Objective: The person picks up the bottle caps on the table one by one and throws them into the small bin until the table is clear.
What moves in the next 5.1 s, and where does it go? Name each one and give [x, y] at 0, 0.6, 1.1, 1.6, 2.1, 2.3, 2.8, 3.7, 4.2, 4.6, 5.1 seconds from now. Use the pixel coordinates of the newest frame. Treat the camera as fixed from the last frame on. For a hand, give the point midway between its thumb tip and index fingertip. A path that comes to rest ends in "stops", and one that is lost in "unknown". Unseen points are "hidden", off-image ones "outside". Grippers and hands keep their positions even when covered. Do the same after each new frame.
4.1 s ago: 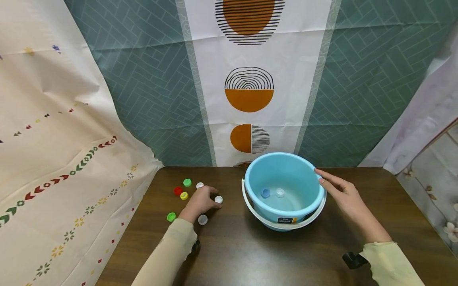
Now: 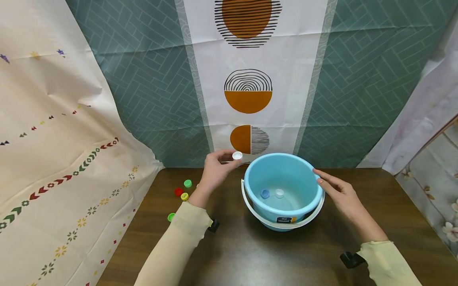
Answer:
white bottle cap: [237, 156] [249, 157] [260, 158] [267, 161] [272, 163] [274, 163] [275, 174] hidden hidden hidden hidden
left hand: [237, 157] [249, 159] [260, 160] [267, 163] [273, 165] [274, 166] [274, 165] [264, 160] [238, 156] [212, 160] [202, 176]

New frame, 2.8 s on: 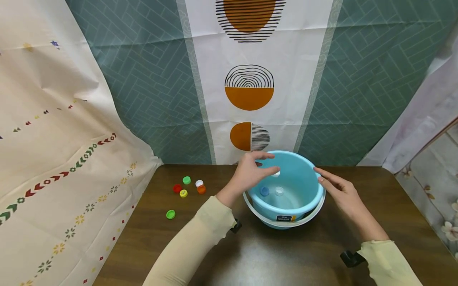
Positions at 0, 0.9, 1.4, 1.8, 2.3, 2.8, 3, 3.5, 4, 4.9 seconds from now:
left hand: [275, 164] [265, 159] [238, 155] [212, 157] [201, 174] [199, 183] [200, 186] [203, 191] stops

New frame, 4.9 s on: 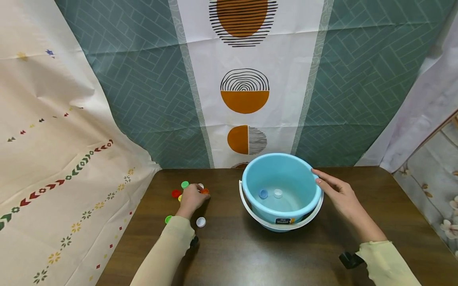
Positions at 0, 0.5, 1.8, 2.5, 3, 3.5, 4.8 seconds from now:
orange bottle cap: [205, 191] [207, 192] [210, 180] [213, 169] [216, 165] [221, 161] [258, 160]
left hand: [204, 194] [205, 194] [209, 181] [213, 170] [217, 165] [221, 160] [257, 158]

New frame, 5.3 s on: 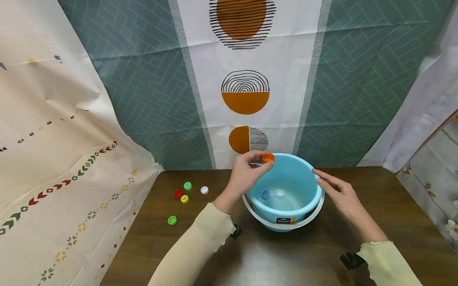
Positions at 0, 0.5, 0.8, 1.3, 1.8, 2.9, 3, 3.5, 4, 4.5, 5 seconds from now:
orange bottle cap: [268, 158] [271, 160] [272, 160] [262, 202] stops
left hand: [269, 160] [272, 160] [272, 161] [273, 160] [258, 153] [207, 172] [206, 174] [207, 181] [205, 188] [203, 192] [203, 192]

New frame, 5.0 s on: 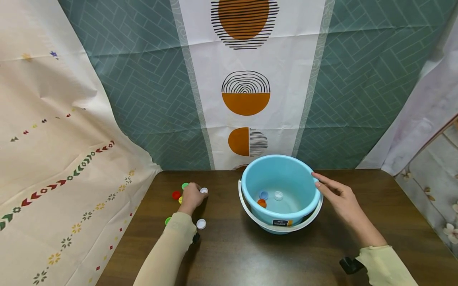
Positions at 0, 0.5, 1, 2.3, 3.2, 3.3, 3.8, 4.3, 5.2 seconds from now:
white bottle cap: [204, 191] [204, 190] [203, 186] [211, 167] [225, 156] [227, 156] [236, 153] [246, 154] [261, 158]
left hand: [201, 193] [202, 193] [201, 188] [210, 167] [224, 157] [226, 156] [235, 154] [246, 155] [264, 157]

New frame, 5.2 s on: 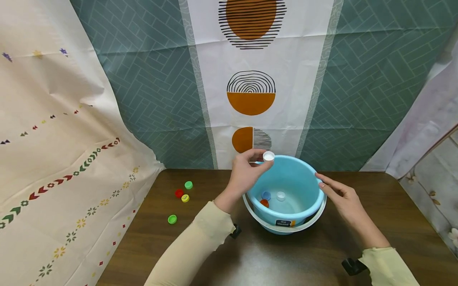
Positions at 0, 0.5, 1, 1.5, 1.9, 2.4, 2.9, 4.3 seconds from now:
white bottle cap: [268, 156] [277, 159] [279, 160] [292, 209] stops
left hand: [268, 157] [276, 160] [278, 160] [277, 159] [264, 154] [232, 162] [194, 165] [187, 187]

